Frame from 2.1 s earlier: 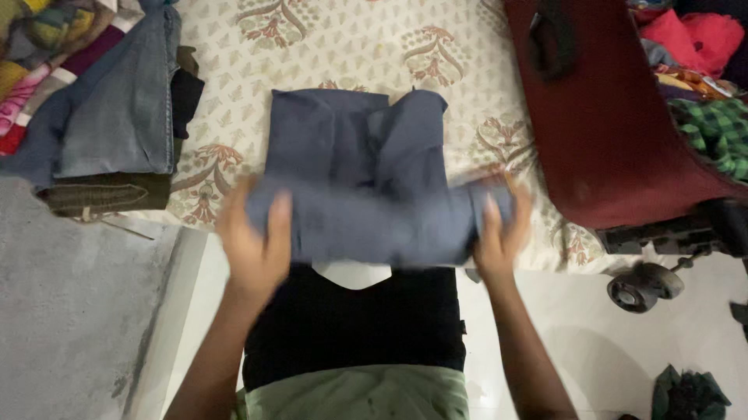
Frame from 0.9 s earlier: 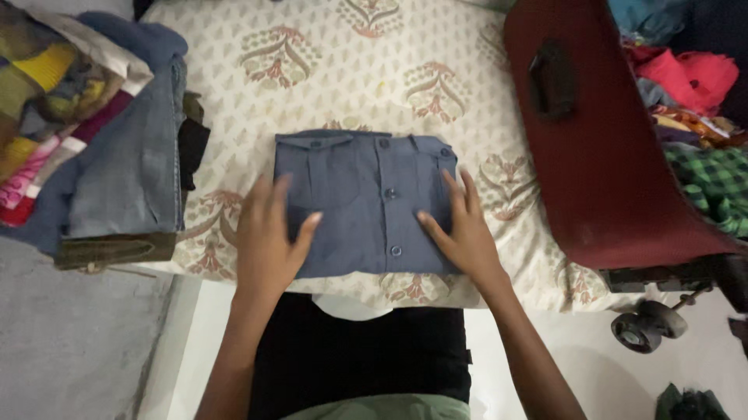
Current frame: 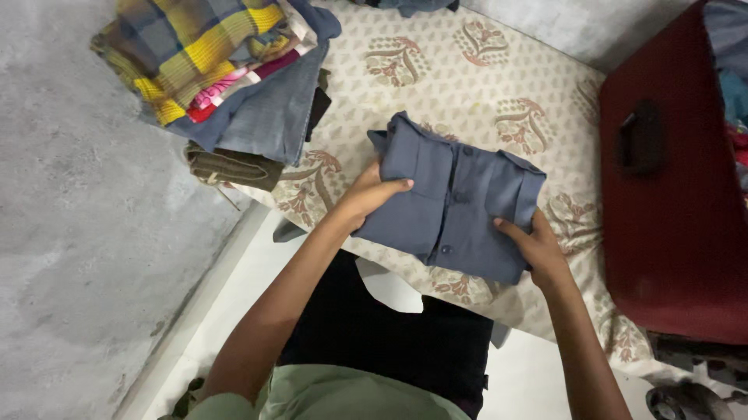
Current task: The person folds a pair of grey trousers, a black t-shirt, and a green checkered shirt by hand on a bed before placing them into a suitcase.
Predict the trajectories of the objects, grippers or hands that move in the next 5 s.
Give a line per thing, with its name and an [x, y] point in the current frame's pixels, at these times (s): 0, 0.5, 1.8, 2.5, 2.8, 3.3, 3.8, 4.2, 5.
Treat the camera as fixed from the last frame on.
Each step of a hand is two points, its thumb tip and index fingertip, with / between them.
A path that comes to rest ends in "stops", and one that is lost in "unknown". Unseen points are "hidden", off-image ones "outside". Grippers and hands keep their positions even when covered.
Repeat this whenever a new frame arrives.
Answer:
dark blue button-up shirt: [450, 204] [466, 137] [396, 175] [408, 175] [390, 85] [345, 109] [369, 95] [356, 103] [356, 103]
grey trousers: [403, 6] [403, 6] [403, 6] [403, 6] [403, 6] [403, 6] [403, 6] outside [497, 66]
left hand: [411, 183]/[399, 154] [473, 193]/[426, 129] [407, 245]/[422, 206] [390, 184]/[357, 136] [378, 129]/[336, 85] [389, 151]/[388, 114] [382, 131]/[375, 90] [382, 134]/[373, 95] [375, 132]/[367, 97]
right hand: [495, 222]/[508, 207] [480, 190]/[504, 154] [415, 126]/[417, 118] [451, 132]/[457, 126] [409, 45]/[414, 26] [360, 91]/[363, 76] [419, 34]/[422, 26] outside [612, 196]/[601, 186]

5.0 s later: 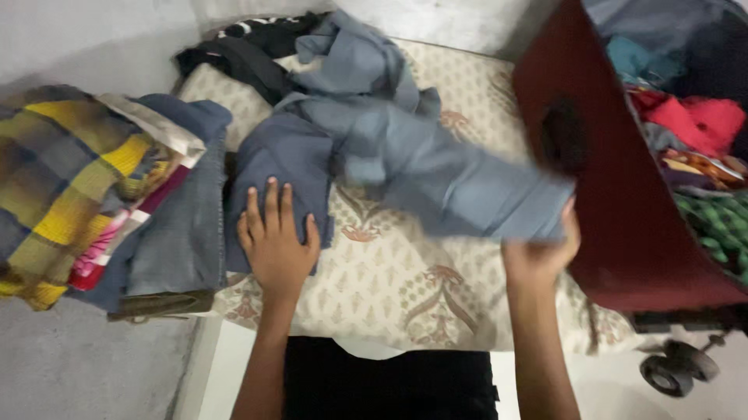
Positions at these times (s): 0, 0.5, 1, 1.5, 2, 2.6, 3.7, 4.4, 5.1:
dark blue button-up shirt: [284, 187] [284, 187] [284, 187] [283, 201] [268, 198] [281, 198] [218, 76] [267, 179] [267, 179]
grey trousers: [392, 140] [428, 201] [437, 262] [448, 281] [438, 265] [432, 249] [410, 205] [452, 251] [435, 323]
left hand: [307, 217]/[284, 187] [413, 239]/[405, 225] [469, 319]/[460, 323] [319, 237]/[292, 187] [277, 188]/[217, 145] [283, 182]/[243, 142] [279, 87]/[265, 68] [396, 231]/[391, 213] [334, 335]/[297, 287]
right hand: [561, 203]/[547, 194] [516, 315]/[507, 312] [461, 343]/[492, 289] [448, 316]/[452, 273] [451, 306]/[460, 271] [452, 305]/[460, 270] [441, 305]/[454, 266] [475, 304]/[486, 270] [516, 332]/[522, 307]

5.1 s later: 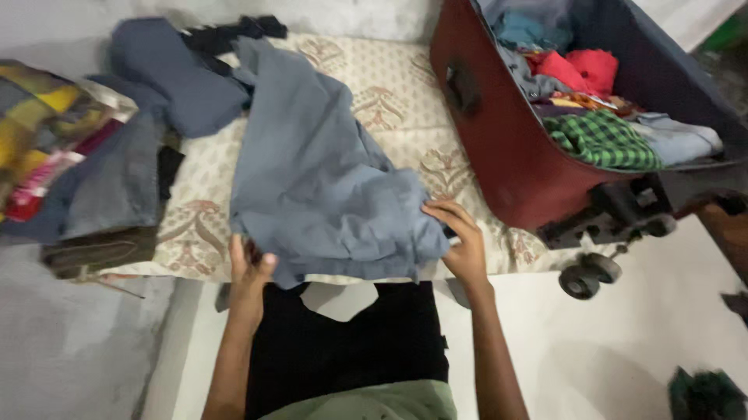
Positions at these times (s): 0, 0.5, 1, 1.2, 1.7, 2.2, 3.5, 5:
grey trousers: [321, 187] [322, 192] [317, 202] [323, 210] [325, 196] [338, 211] [336, 157] [339, 183]
left hand: [272, 253]/[244, 224] [285, 257]/[244, 231] [237, 294]/[248, 267] [264, 309]/[264, 285] [254, 301]/[237, 261] [300, 318]/[296, 289] [295, 208]/[259, 170] [267, 249]/[278, 243]
right hand: [426, 236]/[425, 211] [422, 238]/[422, 219] [417, 272]/[433, 218] [444, 267]/[463, 223] [458, 230]/[492, 195] [436, 284]/[455, 262] [426, 194]/[427, 178] [455, 286]/[446, 270]

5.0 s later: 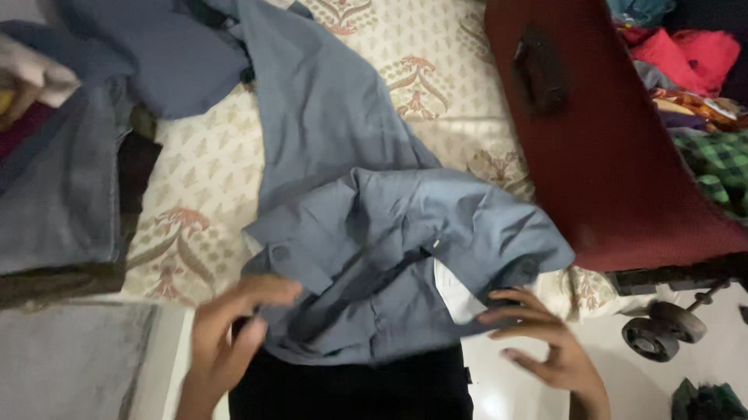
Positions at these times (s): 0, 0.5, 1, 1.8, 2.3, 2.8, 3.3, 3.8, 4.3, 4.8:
grey trousers: [374, 204] [378, 203] [379, 199] [381, 194] [377, 200] [381, 209] [384, 218] [384, 219] [379, 207] [377, 207]
left hand: [281, 316]/[293, 298] [391, 250]/[376, 233] [421, 213]/[438, 173] [424, 227]/[426, 177] [409, 203]/[408, 168] [422, 214]/[431, 198] [414, 219]/[424, 198] [422, 226]/[431, 212] [421, 226]/[428, 215] [424, 237]/[425, 230]
right hand: [500, 343]/[492, 322] [455, 273]/[459, 253] [443, 258]/[442, 239] [451, 230]/[460, 224] [444, 238]/[443, 232] [441, 231]/[437, 222] [436, 227]/[440, 219] [435, 226]/[443, 219] [443, 231]/[445, 224] [447, 226]/[446, 221]

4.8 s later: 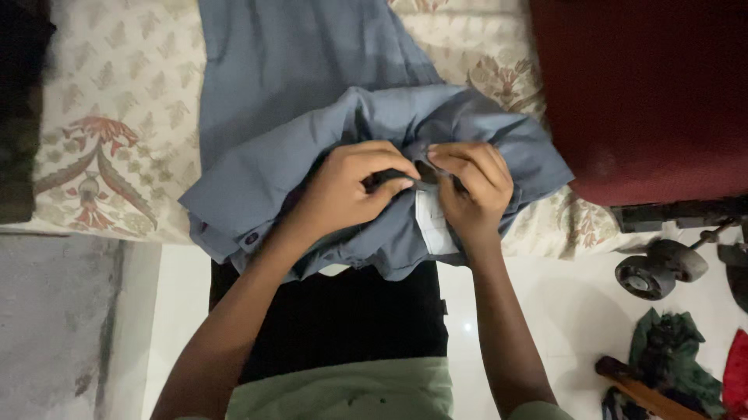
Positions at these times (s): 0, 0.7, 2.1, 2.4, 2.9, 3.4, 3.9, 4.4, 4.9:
grey trousers: [351, 134] [341, 134] [341, 131] [337, 133] [338, 141] [348, 170] [364, 238] [316, 260] outside
left hand: [407, 179]/[409, 171] [392, 164]/[400, 150] [386, 167]/[399, 153] [379, 169]/[399, 156] [345, 225]/[353, 184] [203, 334]/[169, 277] outside/[152, 365] outside outside
right hand: [436, 166]/[437, 161] [416, 177]/[410, 169] [426, 166]/[425, 160] [432, 168]/[426, 159] [461, 178]/[459, 168] [522, 270]/[530, 251] [622, 362]/[634, 315] unknown

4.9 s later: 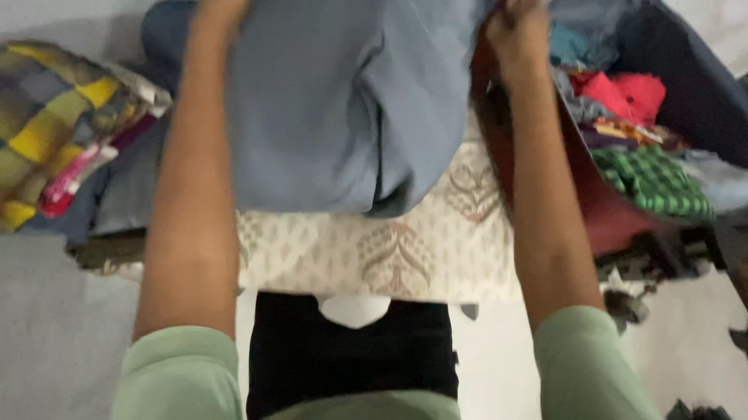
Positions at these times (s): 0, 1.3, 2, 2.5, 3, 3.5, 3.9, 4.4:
grey trousers: [351, 111] [391, 88] [350, 185] [343, 189] [343, 183] stops
left hand: outside outside [264, 335]/[267, 304] [237, 372]/[237, 349] [240, 387]/[236, 369] [352, 195]/[342, 161] [344, 197]/[336, 171] [353, 190]/[341, 161]
right hand: outside [562, 88]/[564, 57] [469, 308]/[491, 285] [373, 348]/[374, 311] [412, 348]/[408, 335] [448, 245]/[459, 222] [465, 249]/[468, 239] [450, 326]/[495, 286]

